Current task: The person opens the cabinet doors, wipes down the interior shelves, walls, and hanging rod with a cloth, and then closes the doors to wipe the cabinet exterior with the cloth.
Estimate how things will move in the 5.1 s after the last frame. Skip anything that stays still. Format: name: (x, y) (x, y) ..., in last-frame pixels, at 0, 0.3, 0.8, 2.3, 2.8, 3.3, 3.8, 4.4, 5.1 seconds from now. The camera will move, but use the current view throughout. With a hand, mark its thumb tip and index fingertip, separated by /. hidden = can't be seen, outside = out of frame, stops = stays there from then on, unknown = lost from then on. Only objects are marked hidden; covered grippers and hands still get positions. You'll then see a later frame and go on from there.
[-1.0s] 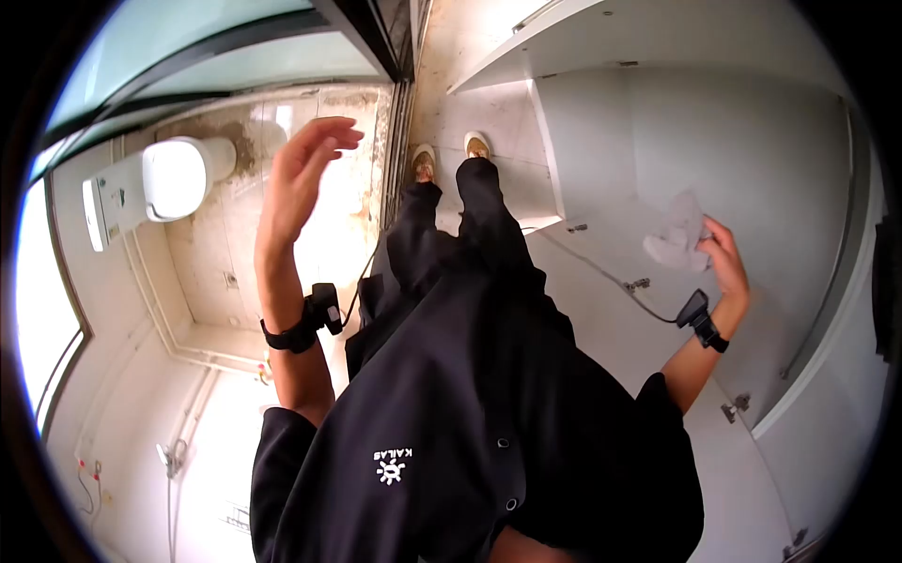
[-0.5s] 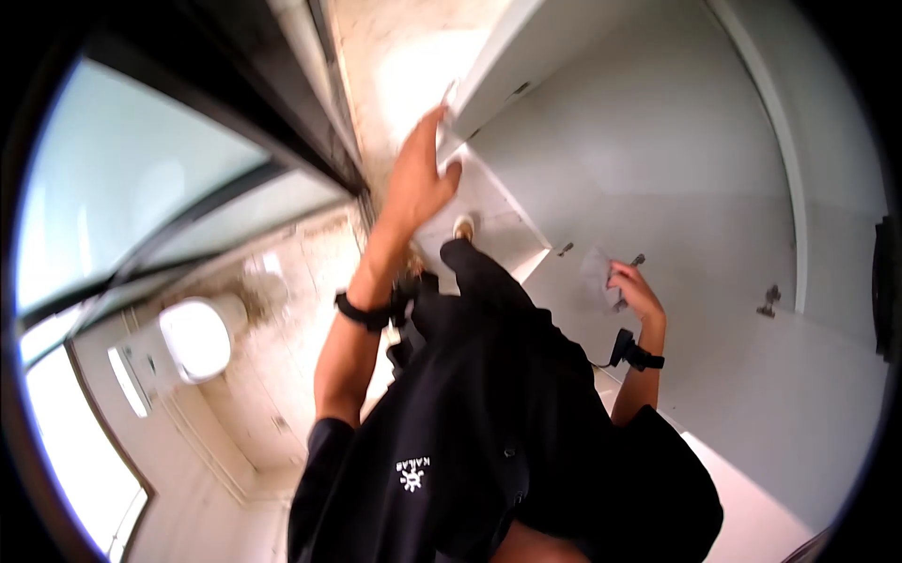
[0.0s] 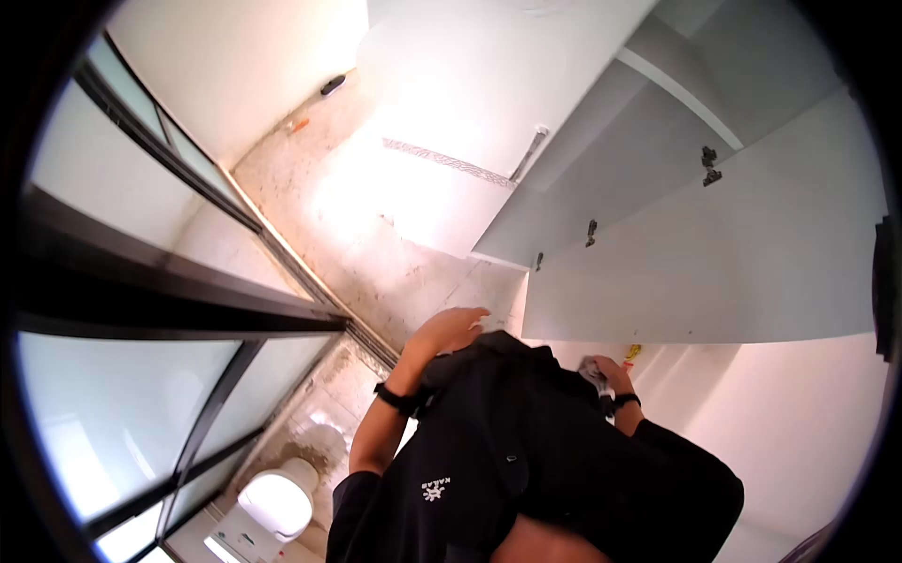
grey cleaning cloth: (591, 373) (651, 353) (592, 303) (513, 98) (446, 149) (553, 214) (605, 102) (608, 180) (626, 55)
white cabinet door: (719, 260) (726, 251) (727, 193) (647, 131) stops
left hand: (485, 327)/(492, 314) (471, 323)/(474, 316) (471, 319)/(475, 311) (383, 342)/(390, 337) (366, 354)/(372, 350) (375, 324)/(381, 322) (390, 279)/(397, 279) (415, 296)/(421, 293) (554, 167)/(536, 138)
right hand: (596, 358)/(591, 366) (676, 341)/(665, 338) (616, 293)/(606, 287) (521, 127)/(514, 113) (467, 165)/(457, 159) (568, 214)/(557, 206) (613, 118)/(591, 94) (610, 194)/(595, 182) (626, 84)/(614, 59)

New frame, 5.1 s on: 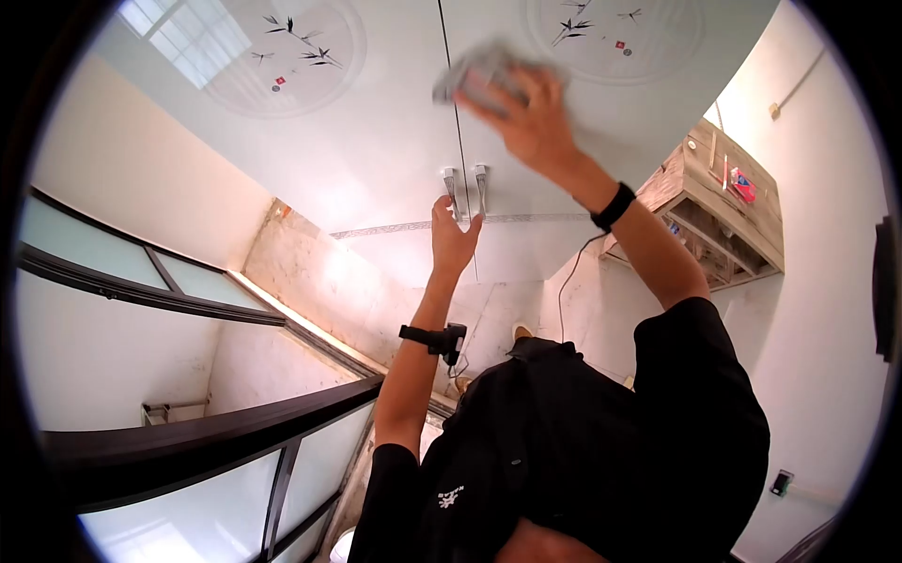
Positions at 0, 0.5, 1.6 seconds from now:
left hand: (485, 219)/(456, 196) (495, 238)/(472, 202) (466, 269)/(464, 259)
right hand: (502, 111)/(467, 95) (626, 1)/outside (668, 109)/(665, 87)

